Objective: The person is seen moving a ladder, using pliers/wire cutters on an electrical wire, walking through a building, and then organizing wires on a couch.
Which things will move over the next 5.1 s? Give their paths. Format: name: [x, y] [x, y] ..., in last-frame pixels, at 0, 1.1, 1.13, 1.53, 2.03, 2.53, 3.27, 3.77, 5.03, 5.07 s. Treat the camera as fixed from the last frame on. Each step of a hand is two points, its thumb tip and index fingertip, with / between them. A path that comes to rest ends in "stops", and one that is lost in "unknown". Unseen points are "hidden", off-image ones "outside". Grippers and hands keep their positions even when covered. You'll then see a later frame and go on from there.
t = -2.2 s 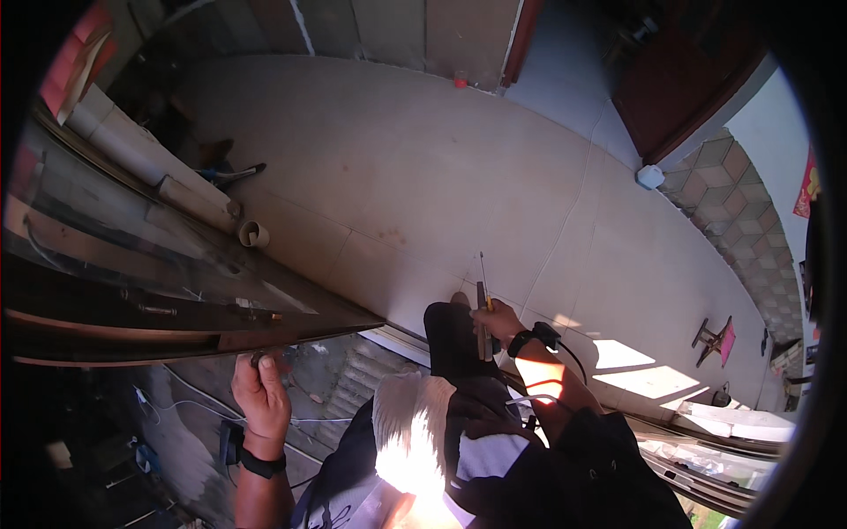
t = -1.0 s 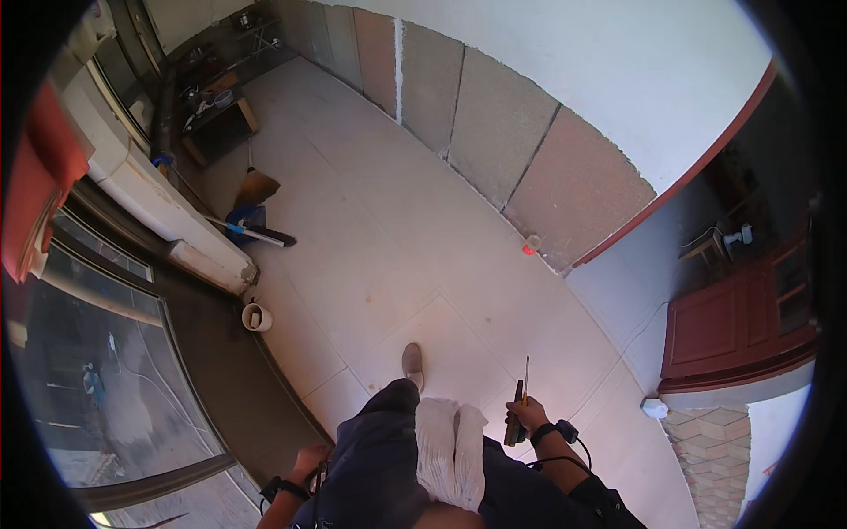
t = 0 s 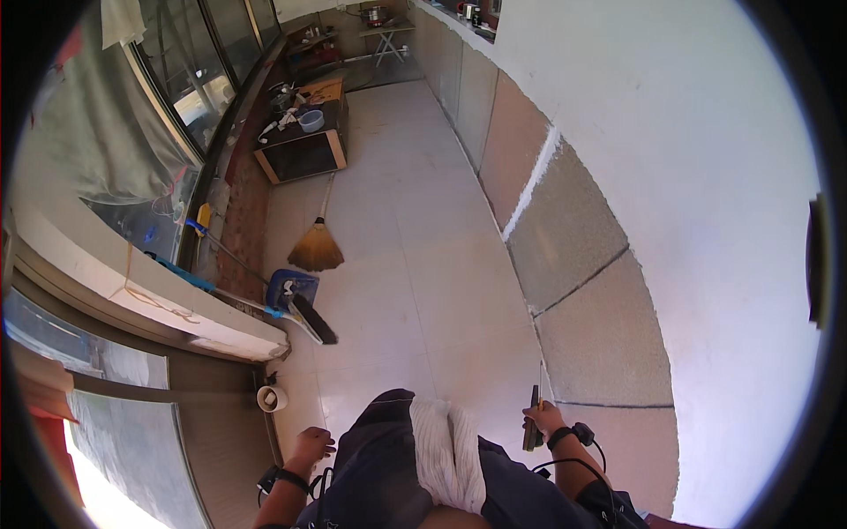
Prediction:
screwdriver and yellow-handled pliers: [535, 414] [486, 160] [483, 152] [459, 109] [436, 80] [422, 52] [402, 37] [379, 28] [350, 27] [350, 27]
left hand: [328, 435]/[330, 437] [345, 183]/[347, 188] [344, 176]/[347, 181] [348, 133]/[350, 139] [341, 86]/[342, 93] [346, 68]/[347, 72] [333, 49]/[334, 53] [332, 46]/[334, 48] [266, 71]/[264, 72] [267, 71]/[264, 72]
right hand: [523, 412]/[528, 410] [479, 161]/[483, 163] [476, 152]/[480, 155] [455, 111]/[458, 112] [431, 81]/[434, 82] [417, 52]/[420, 54] [397, 38]/[401, 39] [376, 29]/[379, 30] [348, 29]/[351, 29] [348, 29]/[351, 29]

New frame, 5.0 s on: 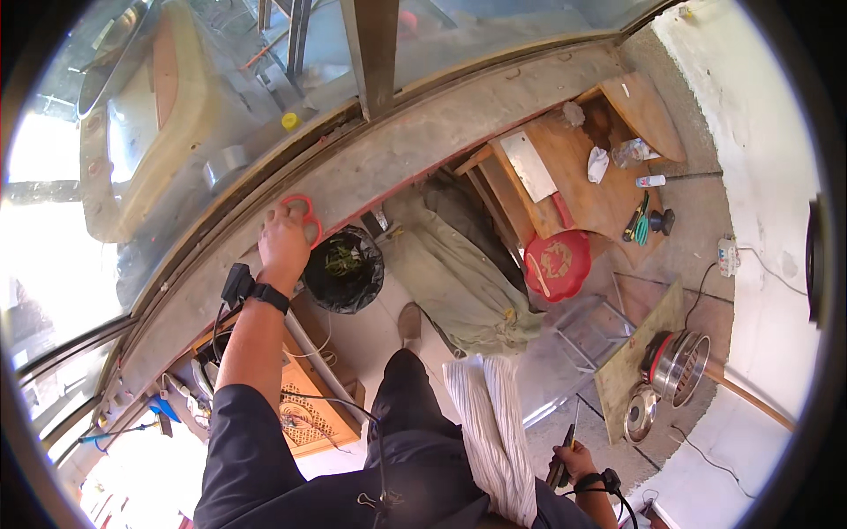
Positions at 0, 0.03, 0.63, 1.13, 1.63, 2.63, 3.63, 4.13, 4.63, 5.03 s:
screwdriver and yellow-handled pliers: [565, 454] [566, 453] [572, 400] [565, 369] [486, 417] [294, 497] outside outside outside [151, 526]
red-handled scissors: [294, 222] [293, 222] [302, 388] [422, 519] outside outside outside outside outside outside
left hand: [301, 231]/[302, 212] [301, 232]/[302, 213] [309, 373]/[296, 374] [422, 512]/[419, 513] [449, 528]/[449, 528] outside outside outside outside outside
right hand: [556, 449]/[560, 449] [557, 449]/[561, 449] [562, 397]/[565, 394] [549, 375]/[552, 371] [477, 425]/[480, 417] [298, 502]/[297, 495] outside outside outside outside/[155, 528]

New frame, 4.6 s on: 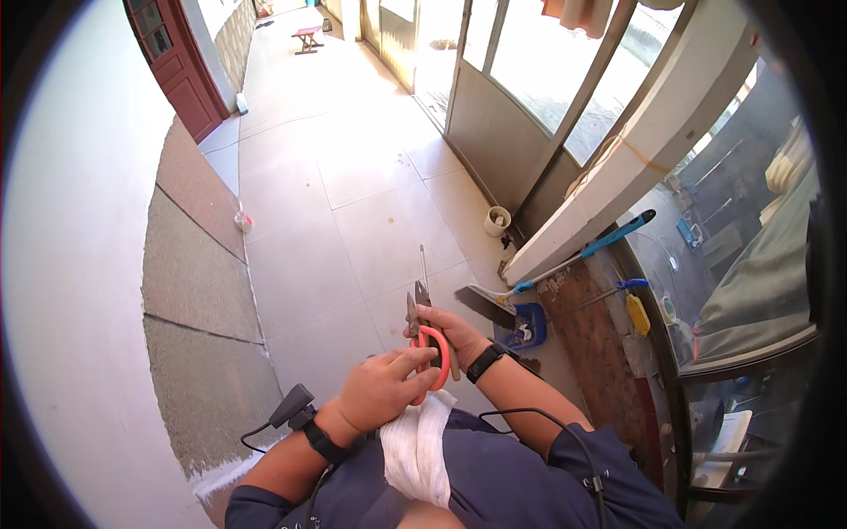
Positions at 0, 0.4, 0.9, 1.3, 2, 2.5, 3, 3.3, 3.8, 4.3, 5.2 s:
screwdriver and yellow-handled pliers: [430, 311] [388, 191] [338, 119] [397, 126] [428, 117] [435, 81] [421, 80] [428, 79] [432, 81] [446, 76] [465, 72]
red-handled scissors: [423, 346] [373, 215] [328, 146] [283, 161] [315, 83] [349, 56] [407, 39] [433, 37] [460, 38] stops
left hand: [419, 384]/[433, 370] [352, 237]/[358, 210] [339, 146]/[334, 149] [291, 166]/[284, 170] [319, 84]/[316, 87] [348, 57]/[348, 60] [405, 38]/[407, 42] [429, 37]/[429, 39] [455, 38]/[456, 40] stops
right hand: [421, 305]/[408, 319] [373, 190]/[370, 195] [329, 113]/[335, 124] [384, 124]/[391, 131] [418, 114]/[423, 121] [428, 77]/[431, 84] [417, 74]/[418, 84] [422, 74]/[423, 83] [428, 77]/[429, 84] [441, 70]/[441, 78] [463, 67]/[461, 73]

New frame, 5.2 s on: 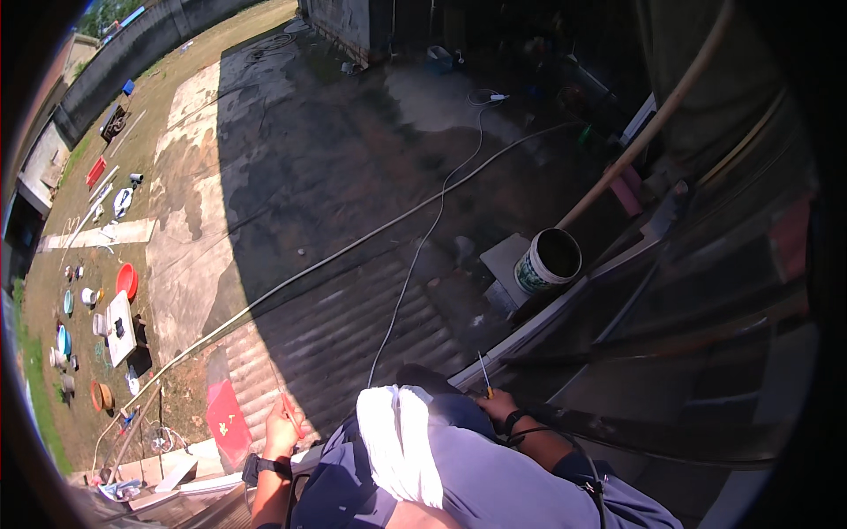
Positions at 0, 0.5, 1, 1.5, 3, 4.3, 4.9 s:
screwdriver and yellow-handled pliers: [491, 394] [479, 361] [475, 324] [455, 341] [382, 435] outside outside
red-handled scissors: [287, 407] [282, 375] [283, 325] [293, 286] [418, 247] [596, 412] [500, 507]
metal-framed sliding glass door: [662, 384] [662, 384] [662, 384] [662, 384] [662, 384] [674, 376] [661, 444]
metal-framed sliding glass door: [222, 528] [222, 528] [222, 528] [222, 528] [222, 528] outside outside
left hand: [299, 417]/[294, 408] [294, 386]/[289, 379] [293, 336]/[289, 332] [295, 297]/[292, 298] [409, 255]/[412, 252] [596, 426]/[610, 425] [477, 506]/[493, 514]
right hand: [476, 401]/[484, 401] [466, 369]/[473, 370] [463, 329]/[471, 328] [441, 340]/[446, 341] [398, 433]/[391, 432] outside outside

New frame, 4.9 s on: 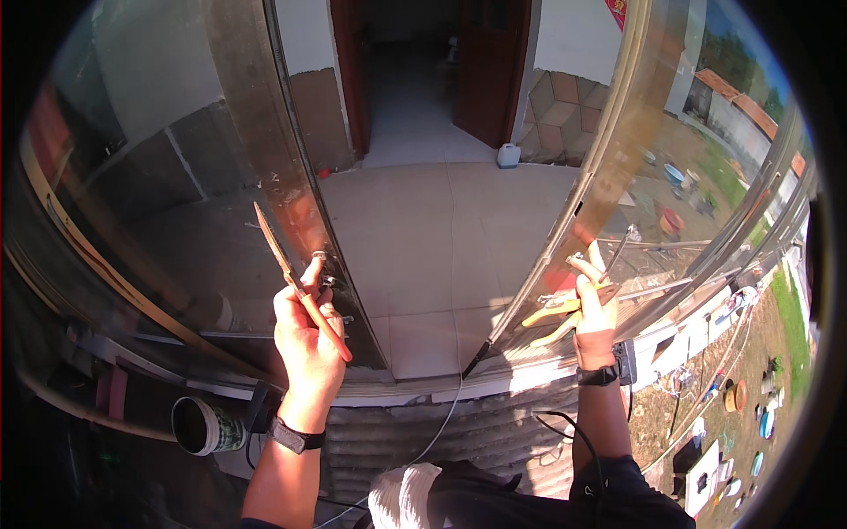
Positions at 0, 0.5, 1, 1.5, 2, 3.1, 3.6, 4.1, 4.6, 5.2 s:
screwdriver and yellow-handled pliers: [576, 304] [575, 304] [581, 304] [586, 331] hidden [270, 498] outside outside outside hidden
red-handled scissors: [302, 291] [442, 284] [527, 269] [452, 344] outside outside outside outside hidden hidden
metal-framed sliding glass door: [185, 212] [290, 167] [355, 164] [365, 262] [365, 262] [365, 262] hidden hidden hidden hidden
metal-framed sliding glass door: [648, 212] [654, 220] [660, 220] [630, 248] [630, 248] hidden hidden hidden hidden hidden
left hand: [327, 306]/[314, 286] [449, 301]/[447, 279] [523, 291]/[515, 273] [445, 364]/[436, 345] outside outside outside outside unknown
right hand: [582, 282]/[580, 258] [582, 285]/[593, 249] [577, 287]/[587, 251] [593, 310]/[586, 297] [456, 438]/[455, 439] [270, 503]/[273, 503] outside outside outside unknown

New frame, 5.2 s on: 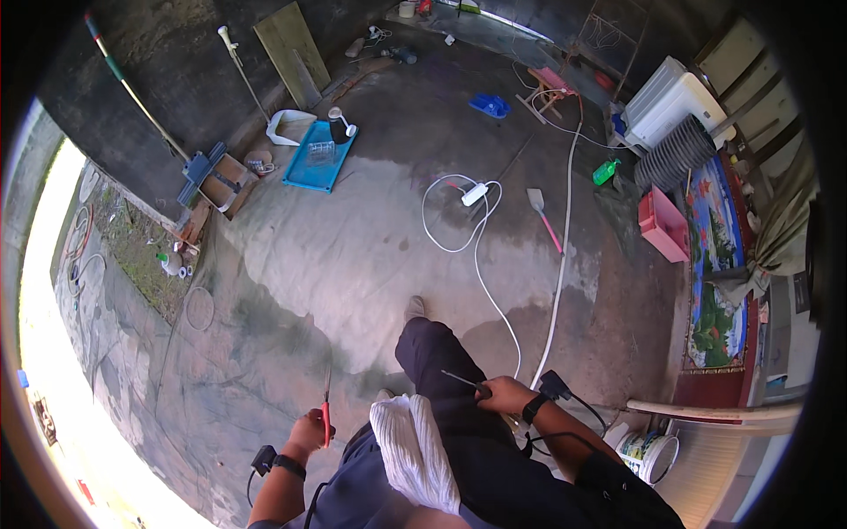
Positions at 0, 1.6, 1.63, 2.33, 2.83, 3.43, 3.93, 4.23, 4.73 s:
screwdriver and yellow-handled pliers: [486, 394] [453, 122] [449, 120] [424, 121] [417, 150] [409, 152] stops
red-handled scissors: [326, 414] [323, 108] [323, 107] [315, 169] [324, 191] [324, 195] [324, 188] [323, 181] hidden
clear bottle with white strainer and lid: [337, 126] [337, 126] [337, 126] [337, 126] [337, 126] [337, 126] [341, 125] [339, 115] [328, 41]
left hand: [333, 430]/[326, 417] [328, 105]/[332, 115] [328, 103]/[332, 113] [322, 167]/[314, 179] [332, 191]/[323, 202] [331, 196]/[323, 203] [324, 188]/[318, 195] [320, 180]/[314, 186] [332, 79]/[313, 79]
right hand: [481, 403]/[480, 395] [427, 68]/[428, 78] [426, 66]/[427, 75] [401, 108]/[404, 108] [399, 139]/[404, 136] [389, 136]/[390, 132] [348, 130]/[333, 121] [343, 119]/[332, 112] [332, 43]/[321, 38]

